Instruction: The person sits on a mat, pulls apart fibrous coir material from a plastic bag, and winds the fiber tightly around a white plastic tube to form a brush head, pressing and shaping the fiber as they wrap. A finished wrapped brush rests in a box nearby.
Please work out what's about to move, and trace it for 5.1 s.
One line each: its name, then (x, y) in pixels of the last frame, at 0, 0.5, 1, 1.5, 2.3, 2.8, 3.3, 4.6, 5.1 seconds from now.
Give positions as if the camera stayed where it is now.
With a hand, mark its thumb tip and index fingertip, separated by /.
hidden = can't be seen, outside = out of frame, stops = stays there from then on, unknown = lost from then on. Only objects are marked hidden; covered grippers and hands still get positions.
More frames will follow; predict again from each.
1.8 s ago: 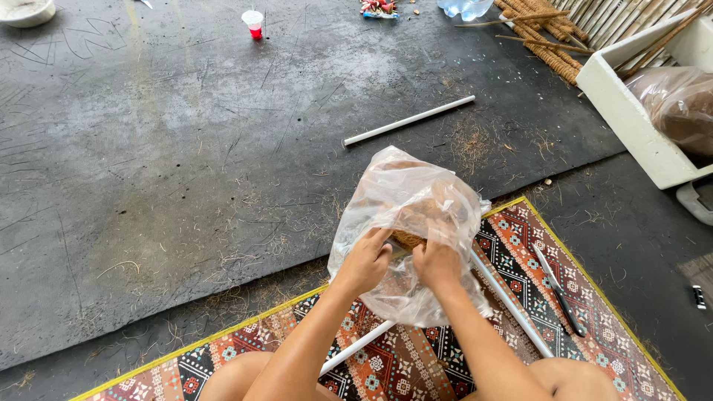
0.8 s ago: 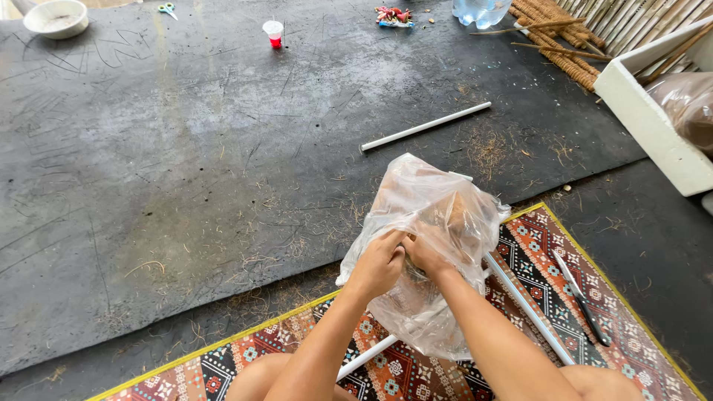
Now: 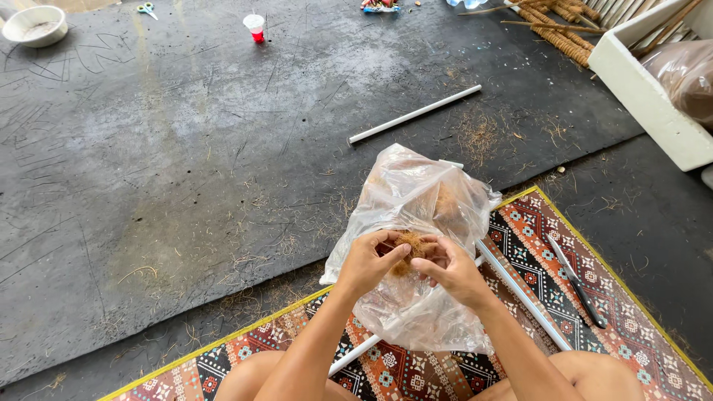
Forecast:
clump of brown coir fiber: (410, 247) (421, 239) (421, 240) (417, 247) (463, 239) (424, 265) (421, 253) (370, 235) (371, 230)
small oblong wad of coir fiber: hidden hidden hidden hidden hidden hidden hidden (389, 277) (417, 264)
left hand: (407, 249)/(405, 241) (411, 245)/(416, 248) (408, 247)/(411, 244) (405, 242)/(405, 242) (396, 247)/(395, 251) (421, 266)/(422, 263) (406, 258)/(407, 252) (372, 226)/(378, 222) (371, 233)/(378, 220)
right hand: (417, 262)/(418, 242) (433, 244)/(421, 242) (419, 240)/(413, 238) (422, 257)/(414, 258) (481, 234)/(475, 232) (435, 269)/(429, 263) (436, 261)/(431, 255) (393, 289)/(395, 270) (430, 278)/(420, 278)

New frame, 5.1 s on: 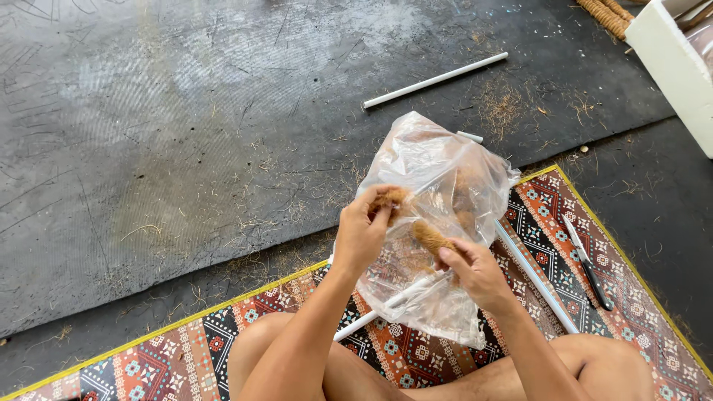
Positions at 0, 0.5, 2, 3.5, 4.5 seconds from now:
clump of brown coir fiber: (389, 199) (434, 226) (432, 219) (426, 216) (436, 214)
left hand: (388, 203)/(397, 190) (439, 238)/(429, 228) (429, 229)/(422, 229) (418, 217)/(421, 213) (422, 213)/(426, 215)
right hand: (444, 252)/(433, 252) (434, 245)/(432, 230) (456, 234)/(455, 226) (446, 230)/(437, 225) (465, 220)/(457, 221)

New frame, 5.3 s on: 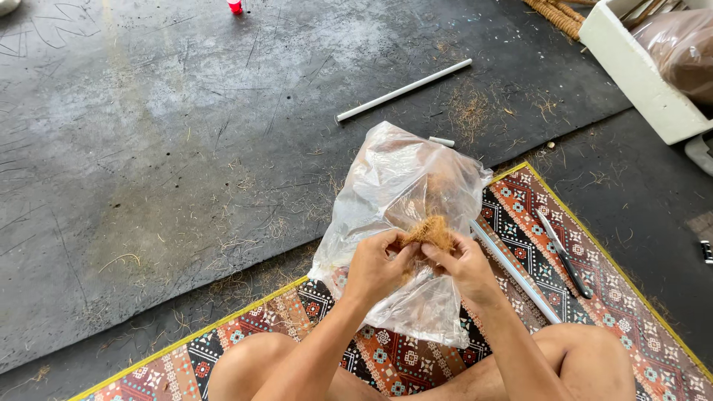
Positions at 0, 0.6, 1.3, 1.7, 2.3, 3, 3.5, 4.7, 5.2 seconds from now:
white plastic tube: (510, 267) (510, 267) (508, 268) (510, 262) (592, 241) (453, 265) (678, 309) (664, 374) (519, 285)
clump of brown coir fiber: (430, 234) (432, 230) (384, 225) (352, 211) (335, 189) (408, 181) (555, 191) (563, 207) (489, 209)
left hand: (415, 246)/(413, 242) (421, 244)/(414, 237) (387, 216)/(392, 226) (353, 203)/(354, 195) (332, 188)/(340, 184) (400, 186)/(406, 153) (533, 214)/(562, 168) (694, 209)/(639, 212) (508, 157)/(478, 211)
right hand: (429, 251)/(424, 241) (441, 235)/(434, 228) (500, 261)/(505, 259) (500, 253)/(505, 256) (568, 235)/(572, 241) (423, 237)/(420, 242) (598, 202)/(572, 115) (495, 231)/(502, 210) (435, 260)/(450, 281)

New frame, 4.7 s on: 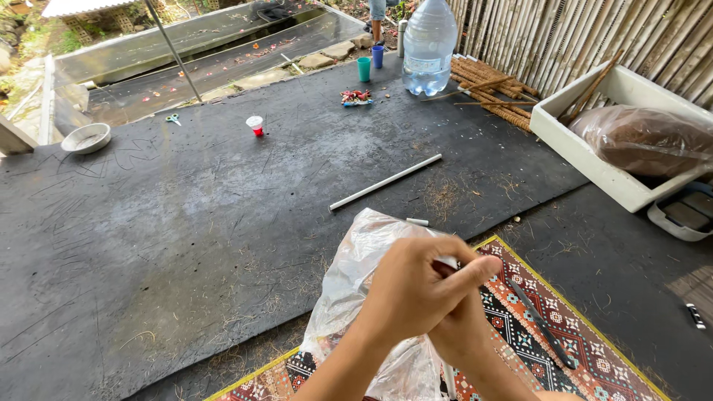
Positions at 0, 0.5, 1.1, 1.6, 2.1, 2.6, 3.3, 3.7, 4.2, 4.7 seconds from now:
white plastic tube: (449, 373) (417, 332) (336, 355) (376, 336) (416, 345) (387, 316) (417, 317) (446, 306) (454, 341) (422, 328)
clump of brown coir fiber: (442, 268) (389, 272) (258, 333) (335, 312) (304, 275) (350, 303) (372, 285) (402, 291) (396, 330) (384, 332)
small oblong wad of coir fiber: (379, 342) (379, 342) (368, 337) (362, 338) (362, 338) (362, 338) (362, 338) (376, 340) (364, 323) hidden
left hand: (487, 263)/(474, 268) (394, 234)/(386, 274) (241, 305)/(249, 341) (346, 307)/(338, 299) (307, 278)/(307, 275) (346, 306)/(349, 298) (357, 292)/(360, 297) (362, 339)/(375, 324) (366, 328)/(365, 327) (378, 343)/(380, 334)
right hand: (412, 291)/(418, 274) (394, 324)/(410, 345) (373, 343)/(365, 326) (376, 344)/(370, 336) (373, 337)/(384, 332) (345, 306)/(353, 299) (377, 290)/(375, 287) (407, 296)/(413, 286) (406, 331)/(409, 323) (387, 321)/(391, 311)

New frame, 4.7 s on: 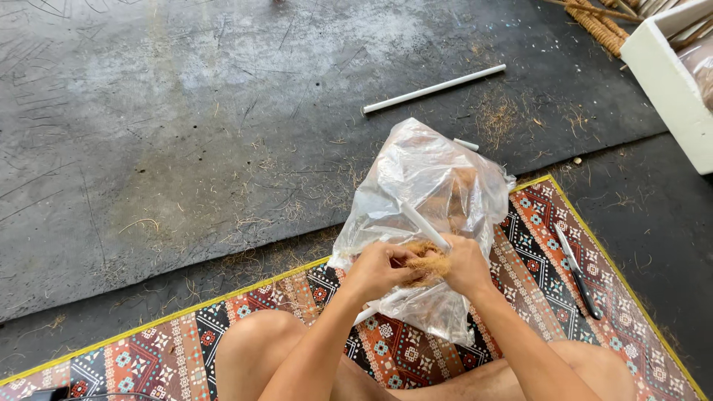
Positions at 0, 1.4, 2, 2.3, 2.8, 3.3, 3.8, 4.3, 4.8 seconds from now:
white plastic tube: (466, 265) (473, 254) (474, 257) (475, 253) (468, 258) (474, 261) (471, 261) (509, 250) (477, 253)
clump of brown coir fiber: (423, 263) (421, 236) (431, 233) (431, 225) (421, 234) (412, 227) (415, 230) (436, 213) (427, 220)
left hand: (418, 274)/(419, 264) (412, 237)/(420, 238) (425, 246)/(407, 259) (426, 244)/(406, 258) (418, 244)/(412, 239) (412, 234)/(414, 226) (425, 241)/(421, 238) (395, 219)/(400, 213) (428, 247)/(420, 215)
right hand: (427, 253)/(432, 242) (429, 241)/(429, 239) (432, 242)/(428, 233) (442, 236)/(438, 228) (425, 246)/(424, 232) (436, 243)/(437, 240) (430, 244)/(426, 238) (483, 218)/(477, 217) (439, 223)/(438, 222)

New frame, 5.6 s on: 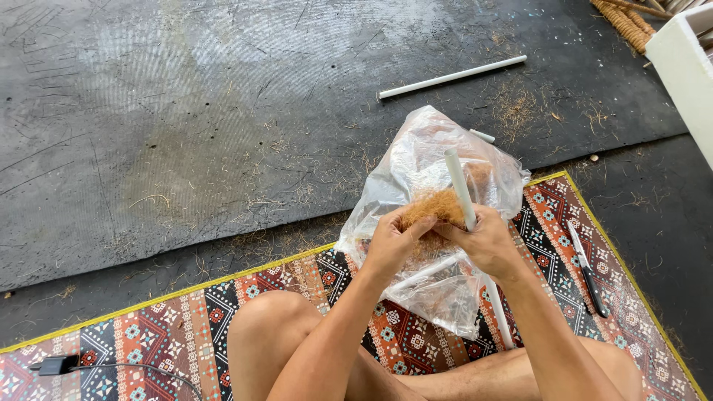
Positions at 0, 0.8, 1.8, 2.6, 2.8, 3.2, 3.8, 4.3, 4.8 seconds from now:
white plastic tube: (480, 247) (489, 237) (538, 255) (559, 280) (572, 305) (551, 294) (597, 317) (587, 333) (575, 306)
clump of brown coir fiber: (432, 212) (428, 144) (521, 159) (520, 191) (571, 192) (596, 206) (632, 226) (606, 232) (583, 237)
left hand: (433, 218)/(437, 206) (423, 159)/(424, 127) (504, 174)/(531, 134) (526, 196)/(525, 182) (686, 202)/(655, 193) (682, 219)/(630, 243) (705, 227)/(665, 248) (621, 279)/(605, 266) (547, 280)/(596, 202)
right hand: (436, 227)/(431, 216) (460, 201)/(461, 213) (565, 140)/(550, 109) (490, 189)/(497, 207) (491, 217)/(496, 209) (505, 232)/(514, 214) outside/(710, 167) (581, 328)/(600, 316) (540, 262)/(570, 274)

